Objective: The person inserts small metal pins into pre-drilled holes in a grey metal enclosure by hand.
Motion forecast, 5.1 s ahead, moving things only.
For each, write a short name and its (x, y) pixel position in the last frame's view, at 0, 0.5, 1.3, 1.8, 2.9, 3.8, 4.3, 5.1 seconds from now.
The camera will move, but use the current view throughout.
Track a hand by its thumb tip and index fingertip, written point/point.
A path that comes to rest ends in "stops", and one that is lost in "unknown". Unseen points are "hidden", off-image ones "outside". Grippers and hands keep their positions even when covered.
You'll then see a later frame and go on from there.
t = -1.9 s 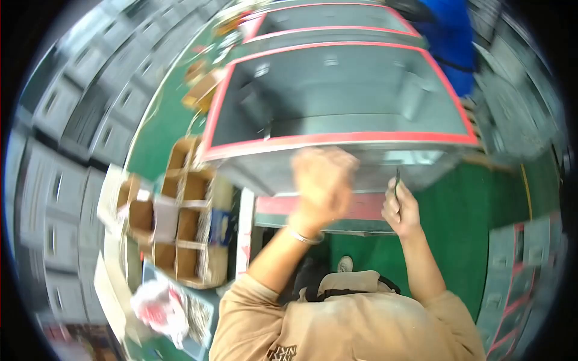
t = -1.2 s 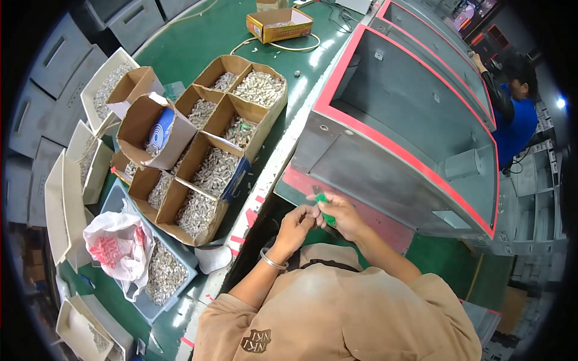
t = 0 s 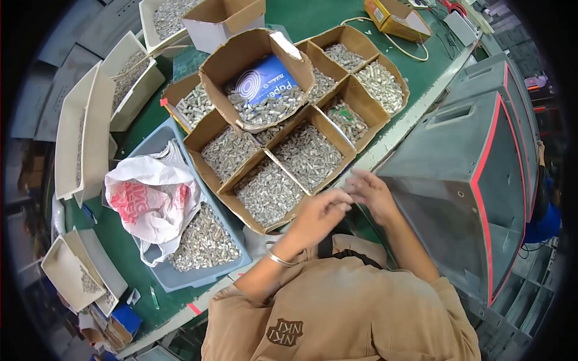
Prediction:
handful of small grey pins: hidden hidden hidden hidden (388, 39) (458, 288) (449, 297) (442, 291)
left hand: (341, 208)/(347, 205) (341, 141)/(342, 150) (323, 58)/(318, 54) (331, 67)/(323, 63) (387, 3)/(389, 13) (470, 277)/(465, 280) (457, 288)/(455, 292) (449, 286)/(447, 289)
right hand: (358, 185)/(354, 172) (511, 265)/(509, 243) (474, 216)/(467, 202) (467, 225)/(463, 213) (502, 189)/(496, 181) (480, 302)/(481, 299) (470, 299)/(471, 303) (475, 296)/(468, 297)

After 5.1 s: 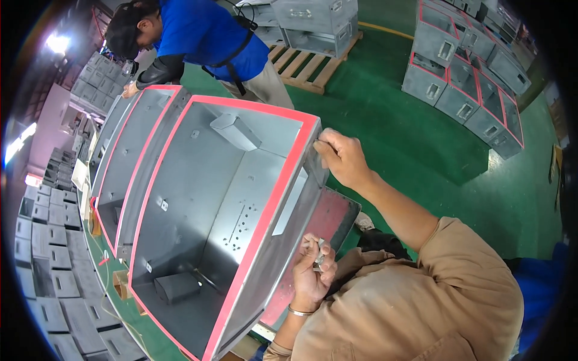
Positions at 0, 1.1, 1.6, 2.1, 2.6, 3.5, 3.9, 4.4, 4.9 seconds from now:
handful of small grey pins: (319, 256) (320, 255) (325, 269) (321, 269) hidden hidden hidden (286, 324) (297, 328)
small grey pin: hidden hidden hidden hidden (250, 354) (216, 357) stops
left hand: (311, 241)/(316, 242) (310, 242)/(317, 242) (316, 255)/(320, 253) (306, 257)/(319, 255) (254, 346)/(260, 339) (215, 341)/(226, 338) (217, 339)/(223, 342) (273, 335)/(268, 322) (282, 333)/(280, 323)
right hand: (316, 144)/(324, 152) (331, 184)/(330, 186) (326, 175)/(326, 184) (332, 169)/(330, 169) (327, 167)/(328, 173) (304, 256)/(310, 258) (314, 257)/(319, 260) (279, 317)/(278, 317) (290, 319)/(284, 319)

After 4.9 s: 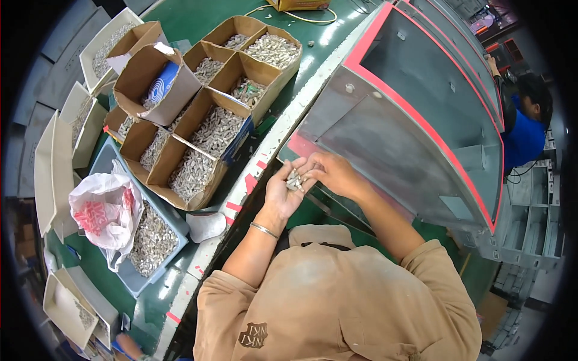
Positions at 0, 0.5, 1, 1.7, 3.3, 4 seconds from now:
handful of small grey pins: (294, 180) hidden hidden hidden (215, 74) hidden
small grey pin: hidden (308, 158) (308, 145) hidden hidden hidden
left hand: (286, 160)/(304, 160) (309, 155)/(310, 160) (303, 139)/(307, 148) (303, 143)/(301, 147) (195, 63)/(216, 52) (235, 26)/(229, 20)
right hand: (312, 174)/(309, 166) (312, 159)/(309, 163) (324, 172)/(320, 169) (323, 180)/(319, 178) (474, 160)/(469, 157) (448, 136)/(445, 138)

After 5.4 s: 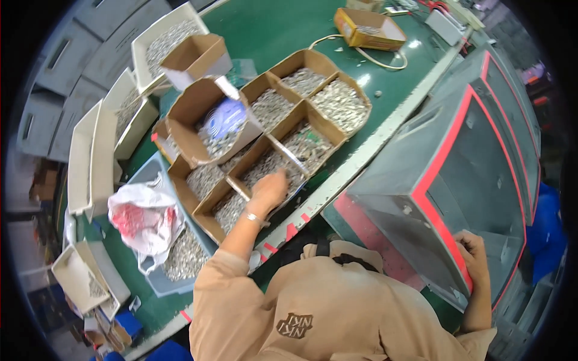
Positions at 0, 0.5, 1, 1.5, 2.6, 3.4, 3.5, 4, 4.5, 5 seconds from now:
handful of small grey pins: hidden (255, 176) (247, 178) (444, 186) (466, 188) (455, 189) (452, 191) (456, 206) (460, 190) (460, 184)
small grey pin: hidden hidden hidden (514, 171) (432, 182) stops
small grey pin: hidden hidden hidden hidden hidden (460, 178) (458, 179) (465, 184) (424, 192) (416, 197)
left hand: (288, 182)/(278, 178) (247, 159)/(261, 154) (237, 157)/(253, 159) (462, 148)/(446, 180) (462, 168)/(467, 180) (455, 166)/(463, 168) (455, 167)/(461, 166) (466, 178)/(464, 165) (457, 163)/(467, 167) (455, 163)/(464, 171)
right hand: (454, 246)/(452, 245) (460, 243)/(457, 244) (480, 215)/(475, 214) (467, 168)/(456, 151) (428, 186)/(427, 186) (436, 170)/(436, 177) (443, 166)/(441, 173) (468, 196)/(472, 187) (427, 193)/(425, 191) (418, 198)/(417, 196)

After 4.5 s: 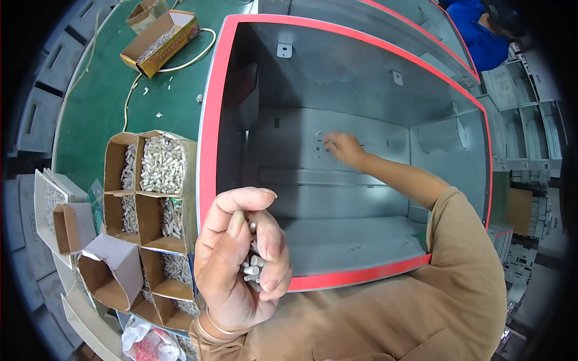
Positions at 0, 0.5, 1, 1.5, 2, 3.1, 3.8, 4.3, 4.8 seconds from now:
handful of small grey pins: (253, 264) (246, 256) (253, 260) (254, 267) (260, 264) (261, 273) (259, 264) (271, 275) (270, 273)
small grey pin: (324, 144) (320, 152) (318, 153) hidden hidden (322, 158) stops
small grey pin: hidden hidden hidden hidden (258, 238) (364, 138) stops
left hand: (229, 217)/(261, 191) (219, 230)/(269, 194) (232, 229)/(260, 179) (224, 226)/(261, 220) (214, 226)/(279, 236) (240, 230)/(263, 193) (225, 230)/(275, 223) (254, 242)/(279, 227) (253, 243)/(278, 243)
right hand: (327, 144)/(324, 142) (324, 153)/(322, 151) (320, 155)/(325, 155) (318, 162)/(321, 154) (310, 146)/(316, 141) (368, 135)/(366, 135) (367, 139)/(369, 137) (363, 136)/(368, 136) (368, 142)/(366, 139)

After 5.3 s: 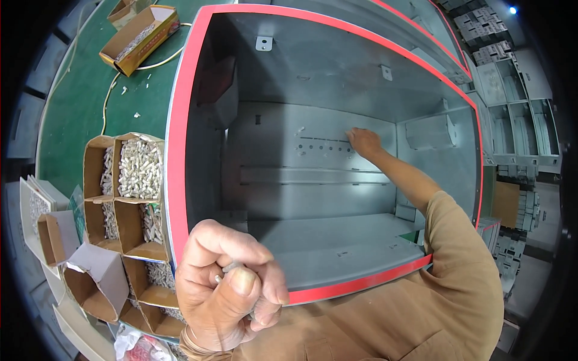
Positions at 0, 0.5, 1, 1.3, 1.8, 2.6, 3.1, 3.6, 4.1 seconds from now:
handful of small grey pins: (242, 293) (246, 295) (237, 272) (274, 285) (276, 301) (266, 309) (246, 292) (253, 294) (245, 280)
small grey pin: hidden hidden hidden (267, 226) (359, 148) (350, 156) stops
small grey pin: hidden hidden hidden hidden hidden hidden (224, 252) (229, 255) (239, 241)
left hand: (231, 275)/(259, 247) (212, 250)/(248, 242) (186, 215)/(238, 184) (255, 235)/(266, 173) (248, 256)/(283, 261) (243, 260)/(267, 269) (229, 255)/(248, 235) (230, 254)/(255, 216) (208, 241)/(249, 203)
right hand: (349, 134)/(354, 136) (347, 131)/(351, 130) (262, 223)/(256, 196) (289, 252)/(295, 238) (359, 150)/(357, 148) (354, 155)/(355, 155) (352, 155)/(355, 155) (348, 155)/(357, 156) (347, 152)/(352, 150)

